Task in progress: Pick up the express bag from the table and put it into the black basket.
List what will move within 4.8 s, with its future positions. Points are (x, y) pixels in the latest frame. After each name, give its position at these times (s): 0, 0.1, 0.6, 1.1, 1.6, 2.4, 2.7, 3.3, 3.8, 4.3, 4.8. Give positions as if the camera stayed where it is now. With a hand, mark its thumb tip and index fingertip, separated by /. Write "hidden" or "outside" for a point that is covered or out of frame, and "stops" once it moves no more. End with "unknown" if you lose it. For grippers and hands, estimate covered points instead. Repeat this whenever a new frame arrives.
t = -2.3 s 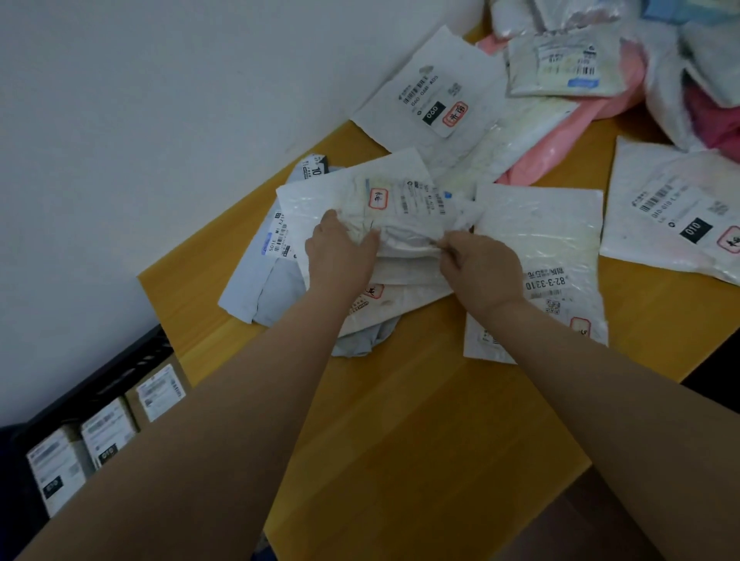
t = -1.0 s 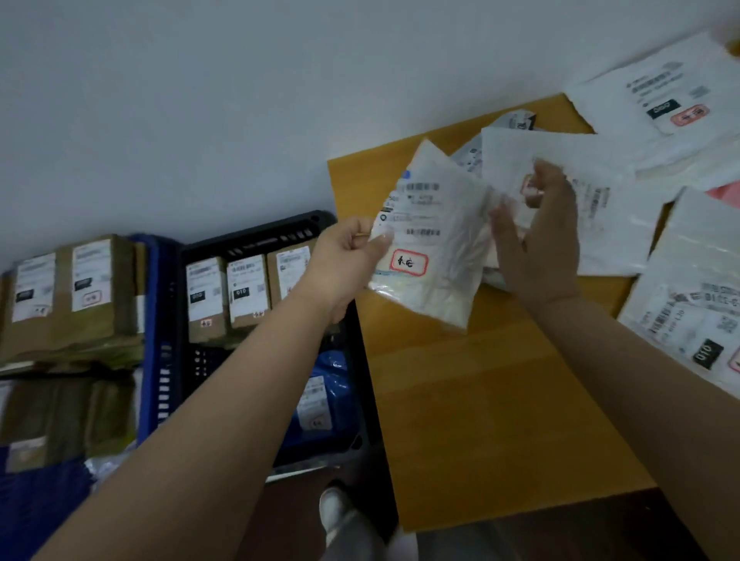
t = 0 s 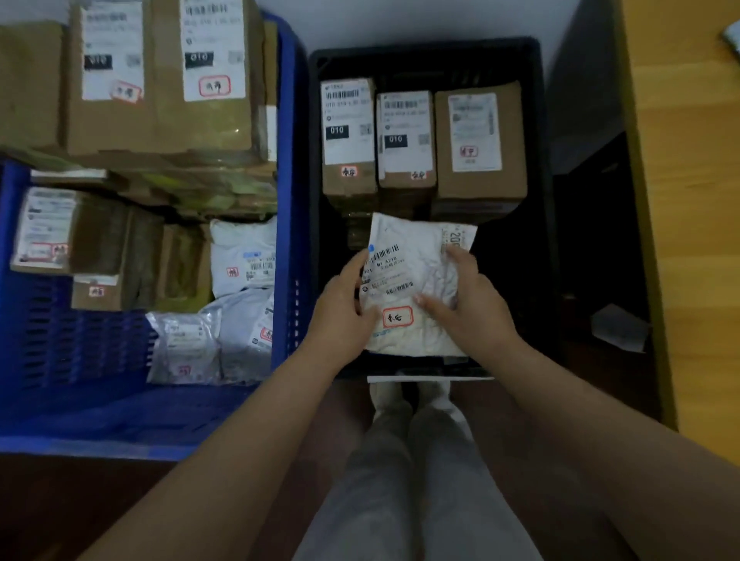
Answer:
small crinkled white express bag: (414, 287) (411, 293) (386, 295) (388, 291) (415, 295) (415, 295) (415, 295) (415, 295) (415, 295) (415, 295) hidden
small white express bag with 010 label: outside outside outside outside outside outside outside outside outside (696, 111) (437, 256)
left hand: (380, 306)/(372, 246) (380, 315)/(372, 261) (379, 309)/(363, 270) (378, 309)/(364, 267) (424, 265)/(408, 211) outside outside outside outside (706, 176)/(721, 90) (418, 296)/(402, 237)
right hand: (415, 297)/(446, 244) (406, 310)/(437, 259) (385, 320)/(398, 271) (394, 312)/(408, 263) (439, 263)/(466, 212) outside outside outside outside outside (461, 295)/(481, 224)

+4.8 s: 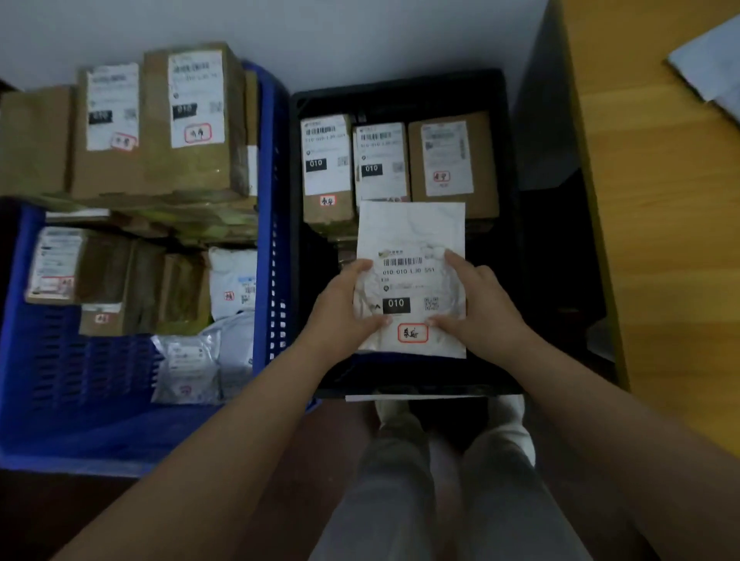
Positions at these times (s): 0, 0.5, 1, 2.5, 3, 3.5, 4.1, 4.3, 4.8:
small white express bag with 010 label: (410, 279) (391, 308) (377, 309) (405, 281) (405, 281) (405, 281) (405, 281) (405, 281) hidden
large white express bag with 060 label: outside outside outside outside outside outside (514, 126) (429, 223) (416, 310)
left hand: (387, 319)/(372, 263) (371, 337)/(366, 294) (365, 342)/(360, 296) outside outside outside (460, 241)/(423, 138) (393, 304)/(344, 216) (389, 354)/(359, 298)
right hand: (428, 317)/(447, 248) (403, 336)/(411, 286) (389, 334)/(393, 291) outside outside outside (573, 220)/(632, 114) (476, 285)/(512, 195) (448, 351)/(468, 304)

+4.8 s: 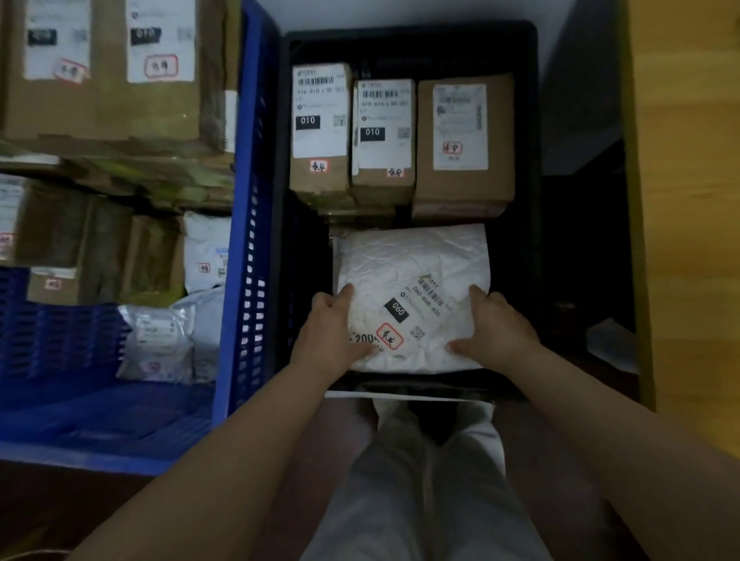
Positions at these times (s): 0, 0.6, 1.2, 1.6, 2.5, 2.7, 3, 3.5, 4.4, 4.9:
large white express bag with 060 label: (412, 298) (406, 289) (421, 270) stops
long yellowish-white express bag: hidden hidden hidden hidden outside outside outside outside (416, 196) (400, 288)
left hand: (378, 346)/(349, 280) (382, 333)/(360, 282) (402, 301)/(374, 248) (530, 211)/(509, 125) outside outside outside outside (299, 174)/(265, 115) (326, 298)/(308, 238)
right hand: (444, 347)/(470, 296) (433, 335)/(451, 298) (439, 301)/(463, 258) (565, 211)/(617, 155) outside outside outside outside (504, 190)/(551, 175) (451, 290)/(478, 247)

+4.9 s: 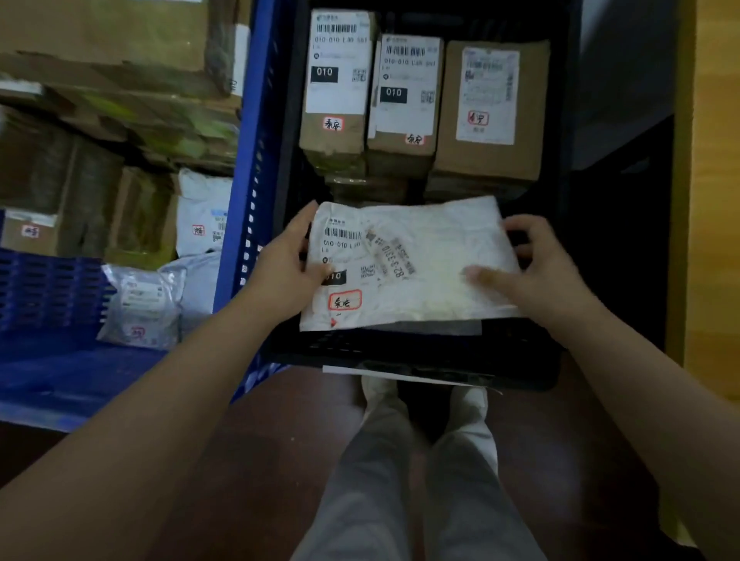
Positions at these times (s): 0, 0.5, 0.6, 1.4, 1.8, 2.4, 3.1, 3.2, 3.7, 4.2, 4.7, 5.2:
long yellowish-white express bag: (410, 263) (403, 285) (401, 285) (431, 284) (431, 284) (431, 284) (431, 284) (431, 284) (431, 284) (431, 284) hidden hidden
large grey express bag with 1014 sticker: outside outside outside outside outside outside outside outside outside outside (402, 239) (406, 276)
left hand: (330, 266)/(316, 199) (366, 306)/(353, 251) (368, 305)/(352, 251) (481, 230)/(476, 145) outside outside outside outside outside (661, 134)/outside (341, 283)/(306, 202) (356, 308)/(346, 243)
right hand: (467, 267)/(499, 224) (436, 310)/(450, 259) (435, 309)/(449, 260) (547, 227)/(597, 148) outside outside outside outside outside outside (452, 297)/(501, 217) (441, 316)/(466, 252)

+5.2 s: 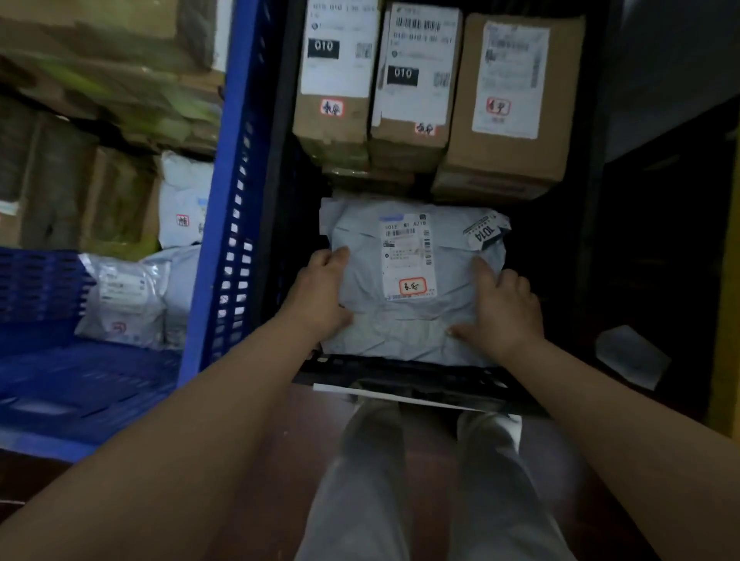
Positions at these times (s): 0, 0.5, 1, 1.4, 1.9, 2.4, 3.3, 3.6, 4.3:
large grey express bag with 1014 sticker: (409, 281) (403, 275) (408, 277) (461, 268) stops
left hand: (353, 315)/(345, 242) (362, 314)/(355, 239) (381, 292)/(370, 218) (560, 158)/(553, 43) outside outside outside outside outside
right hand: (446, 326)/(476, 256) (431, 323)/(453, 257) (433, 290)/(467, 226) (653, 125)/(733, 33) outside outside outside outside outside

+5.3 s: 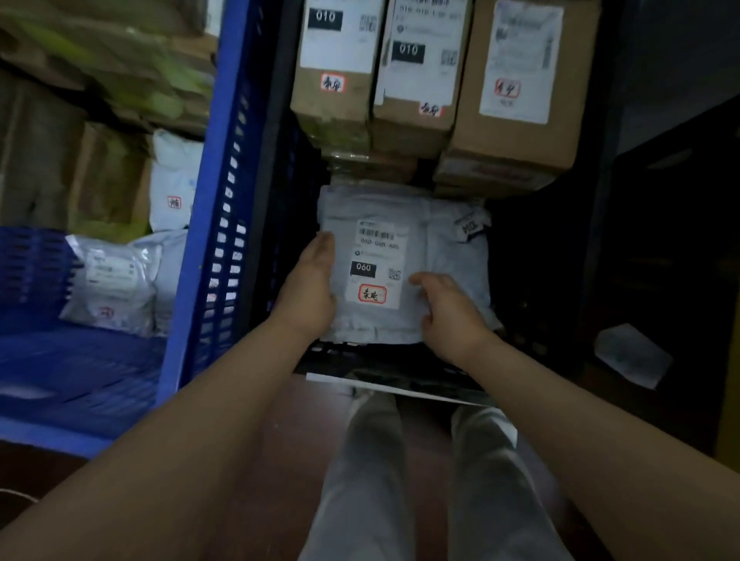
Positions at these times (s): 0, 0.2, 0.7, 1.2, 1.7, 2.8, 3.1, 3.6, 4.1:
small grey express bag with 010 label: outside outside outside outside (698, 129) (463, 167) (430, 262) (420, 282) (418, 281)
left hand: (329, 287)/(325, 229) (331, 284)/(330, 243) (375, 266)/(363, 219) outside/(730, 18) outside (441, 227)/(436, 142) (402, 288)/(402, 224) (388, 305)/(391, 238) (406, 285)/(388, 226)
right hand: (428, 321)/(409, 278) (415, 329)/(401, 285) (420, 264)/(434, 227) outside outside (594, 177)/(618, 140) (485, 288)/(483, 252) (453, 315)/(458, 261) (455, 281)/(474, 234)

